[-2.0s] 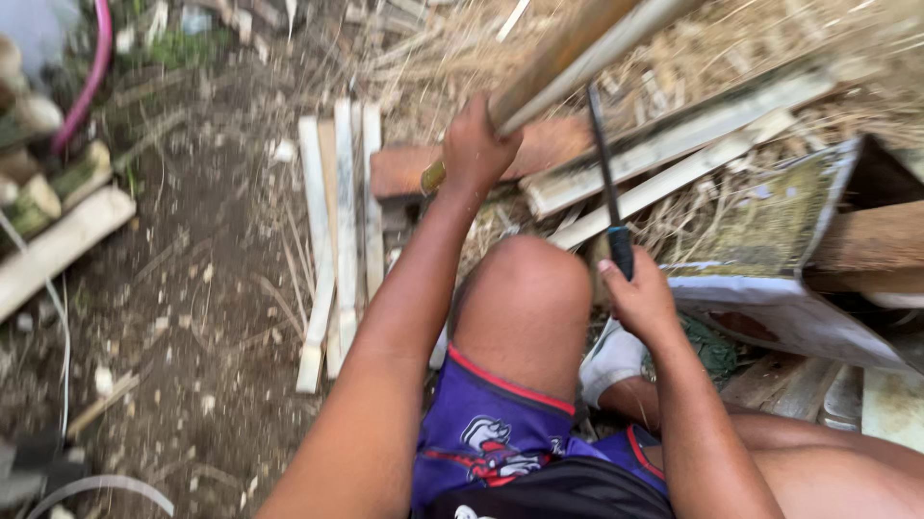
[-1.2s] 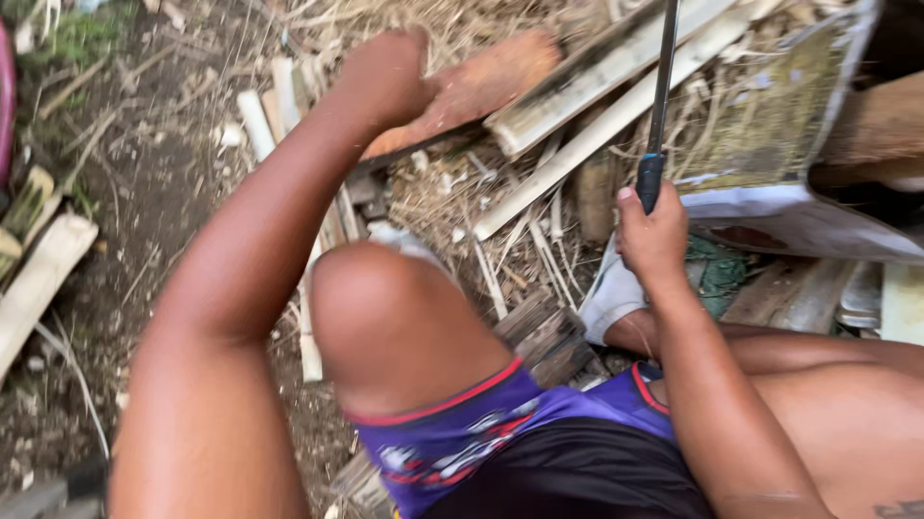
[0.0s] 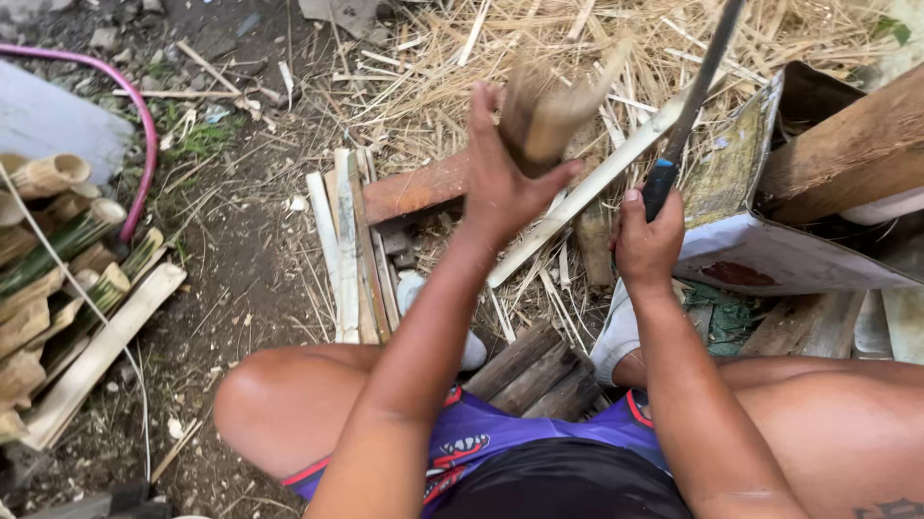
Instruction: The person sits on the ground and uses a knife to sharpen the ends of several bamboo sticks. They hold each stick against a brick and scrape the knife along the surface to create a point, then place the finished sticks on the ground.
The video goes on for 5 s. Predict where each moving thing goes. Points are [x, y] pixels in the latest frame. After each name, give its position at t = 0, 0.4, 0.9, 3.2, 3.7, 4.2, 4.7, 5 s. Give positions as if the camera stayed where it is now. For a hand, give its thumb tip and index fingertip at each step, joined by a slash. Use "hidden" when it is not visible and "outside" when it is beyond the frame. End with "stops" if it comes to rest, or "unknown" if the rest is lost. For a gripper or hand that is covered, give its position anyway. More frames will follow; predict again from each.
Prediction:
long knife with black and blue handle: [696, 94] [613, 167] [513, 205] [492, 76] [476, 84] [501, 200] [506, 164] [603, 151]
half-round bamboo section: [546, 115] [511, 240] [529, 264] hidden hidden hidden [314, 126] [412, 291]
left hand: [565, 171]/[481, 102] [553, 232]/[491, 190] [550, 251]/[496, 209] unknown
right hand: [630, 191]/[637, 191] [607, 271]/[613, 247] [573, 313]/[591, 287] [502, 137]/[508, 134] [497, 130]/[514, 110] [507, 222]/[515, 217] [525, 229]/[536, 239] [590, 241]/[603, 210]

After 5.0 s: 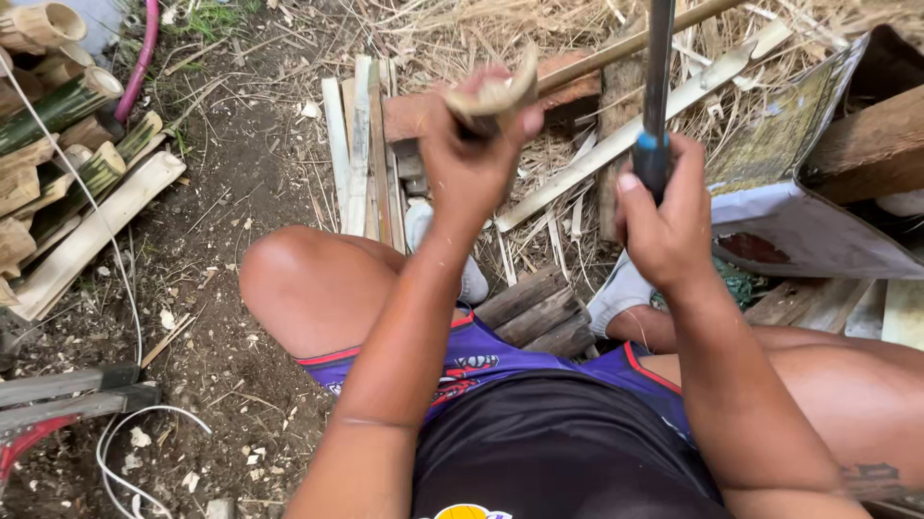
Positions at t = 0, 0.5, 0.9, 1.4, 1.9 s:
long knife with black and blue handle: [657, 79] [553, 128] [543, 131] [585, 193] [617, 157]
half-round bamboo section: [494, 98] [547, 175] [553, 185] [567, 192] [615, 170]
left hand: [539, 114]/[494, 79] [567, 198]/[544, 180] [565, 203]/[552, 181] [548, 51]/[536, 4] outside
right hand: [627, 173]/[643, 147] [591, 267]/[608, 237] [599, 268]/[615, 252] [608, 285]/[631, 265] [667, 289]/[674, 265]

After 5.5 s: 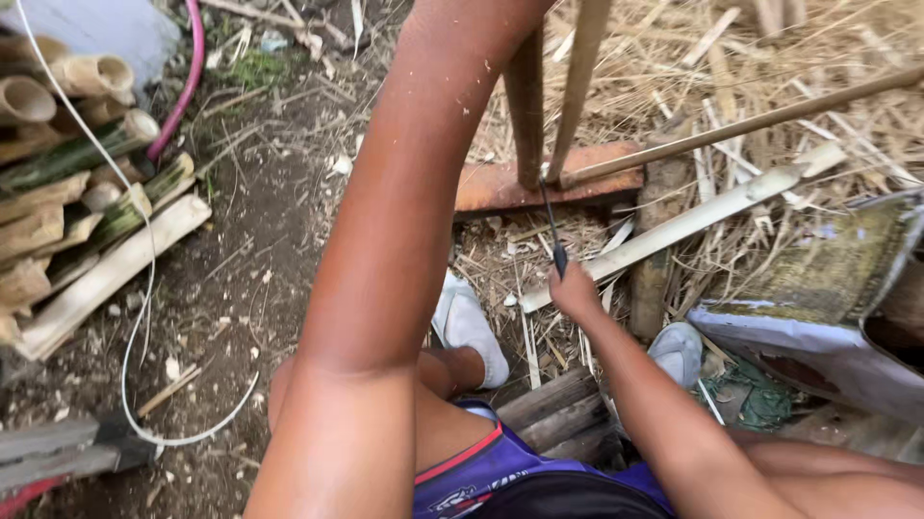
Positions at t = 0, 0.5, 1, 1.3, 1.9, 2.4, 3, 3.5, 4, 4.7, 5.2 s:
long knife with black and blue handle: [550, 219] [607, 250] [566, 252] [581, 237] [655, 209] [590, 217] [587, 240] [705, 224] [732, 237] [751, 299] [751, 299]
half-round bamboo section: hidden [520, 96] [429, 202] [394, 243] [326, 241] [326, 241] [356, 210] hidden hidden hidden hidden
narrow brown bamboo slat: [744, 127] [744, 127] [744, 127] [744, 127] [663, 148] [394, 219] [400, 240] hidden hidden hidden hidden
wide bamboo slat with pale inner face: [686, 226] [686, 226] [686, 226] [686, 226] [686, 226] [686, 226] [686, 226] [686, 226] [703, 182] [567, 165] [556, 239]
right hand: [553, 275]/[564, 277] [619, 325]/[633, 340] [590, 326]/[605, 338] [602, 322]/[617, 330] [631, 310]/[636, 331] [607, 339]/[619, 331] [607, 342]/[622, 343] [673, 315]/[680, 317] [665, 317]/[691, 315] outside outside

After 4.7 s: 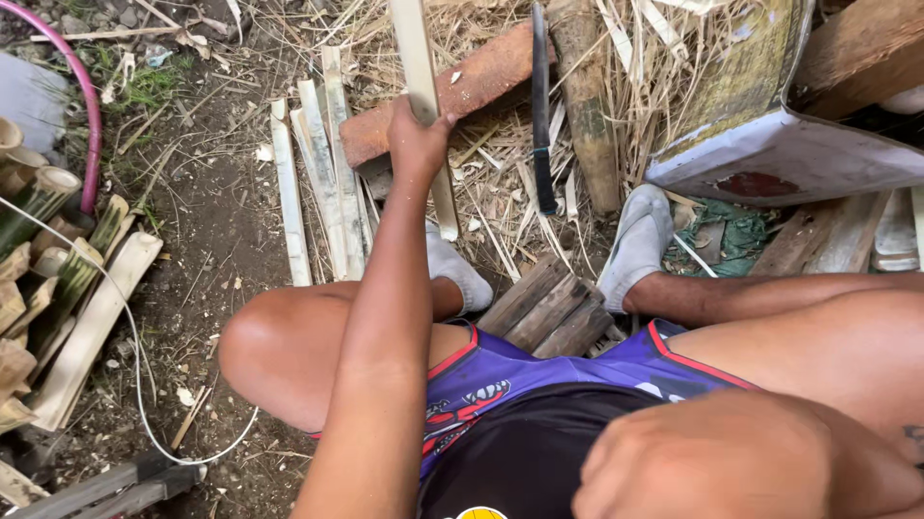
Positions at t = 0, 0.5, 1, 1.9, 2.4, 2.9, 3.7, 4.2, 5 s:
long knife with black and blue handle: [540, 108] [540, 108] [540, 108] [530, 103] [436, 23] [444, 3] [397, 19] [410, 90] [458, 76]
wide bamboo slat with pale inner face: [419, 79] [436, 157] [351, 49] [258, 22] outside outside outside outside outside
left hand: [452, 117]/[419, 104] [448, 119]/[413, 93] [421, 84]/[383, 71] [86, 14]/outside outside outside outside outside outside
right hand: outside outside [612, 457]/[589, 418] [530, 182]/[553, 172] [509, 164]/[517, 124] [486, 141]/[502, 121] [481, 142]/[503, 131] [473, 158]/[489, 145] [490, 139]/[507, 135]

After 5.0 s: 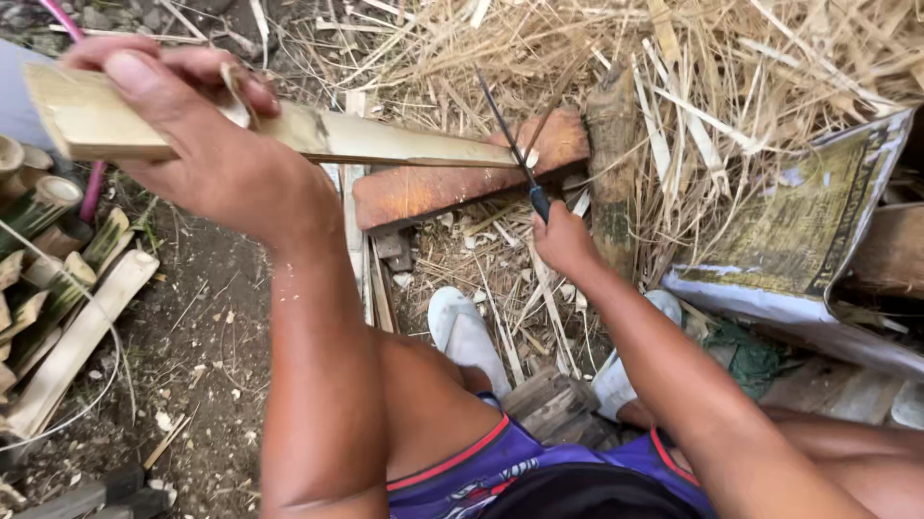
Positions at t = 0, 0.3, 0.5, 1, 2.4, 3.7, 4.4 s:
long knife with black and blue handle: [511, 144] [467, 176] [388, 171] [487, 138] [531, 177] [530, 183] [555, 191]
wide bamboo slat with pale inner face: [310, 133] [329, 148] [317, 162] [297, 162] [328, 156] [288, 152] [314, 146]
left hand: [120, 59]/[133, 34] [183, 107]/[204, 97] [175, 121]/[190, 106] [132, 124]/[156, 112] [257, 101]/[238, 97] [123, 113]/[206, 94] [149, 147]/[190, 96]
right hand: [532, 212]/[551, 210] [496, 258]/[514, 235] [489, 256]/[508, 237] [519, 216]/[542, 204] [543, 235]/[556, 220] [546, 228]/[557, 238] [577, 242]/[592, 255]

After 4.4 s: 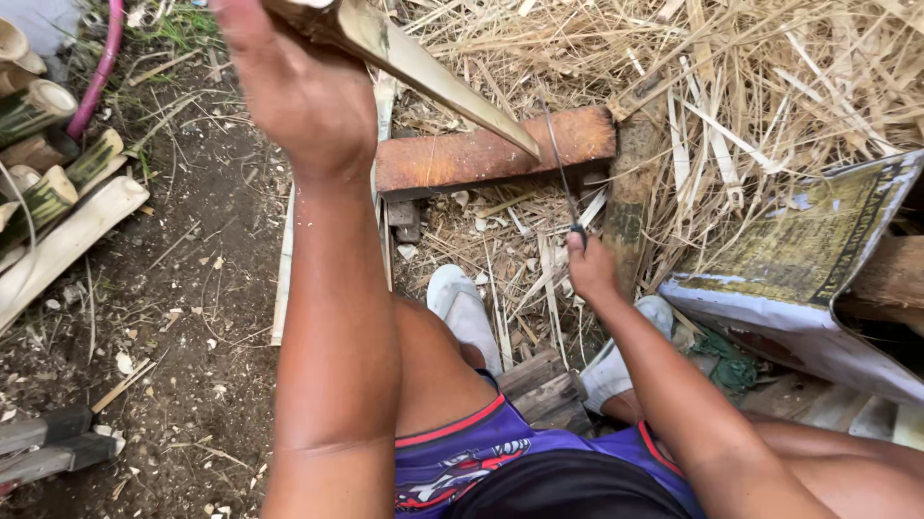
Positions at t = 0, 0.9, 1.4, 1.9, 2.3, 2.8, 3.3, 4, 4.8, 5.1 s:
long knife with black and blue handle: [563, 176] [492, 115] [555, 149] [557, 143] [563, 140] [542, 168] [522, 175] [564, 161] [590, 171] [575, 179]
wide bamboo slat with pale inner face: [397, 55] [416, 35] [419, 48] [360, 59] [361, 60] [359, 74] [338, 63] [345, 49] outside [441, 47]
left hand: [237, 9]/outside outside outside [412, 24]/[422, 47] [412, 22]/[421, 52] [417, 27]/[435, 58] [392, 33]/[396, 39] [481, 74]/[462, 80] [486, 16]/[466, 17] outside
right hand: [571, 230]/[580, 246] [522, 220]/[522, 225] [561, 213]/[566, 230] [547, 201]/[555, 215] [550, 200]/[559, 212] [539, 207]/[548, 212] [528, 222]/[535, 227] [571, 222]/[570, 242] [587, 239]/[591, 248] [583, 250]/[593, 245]

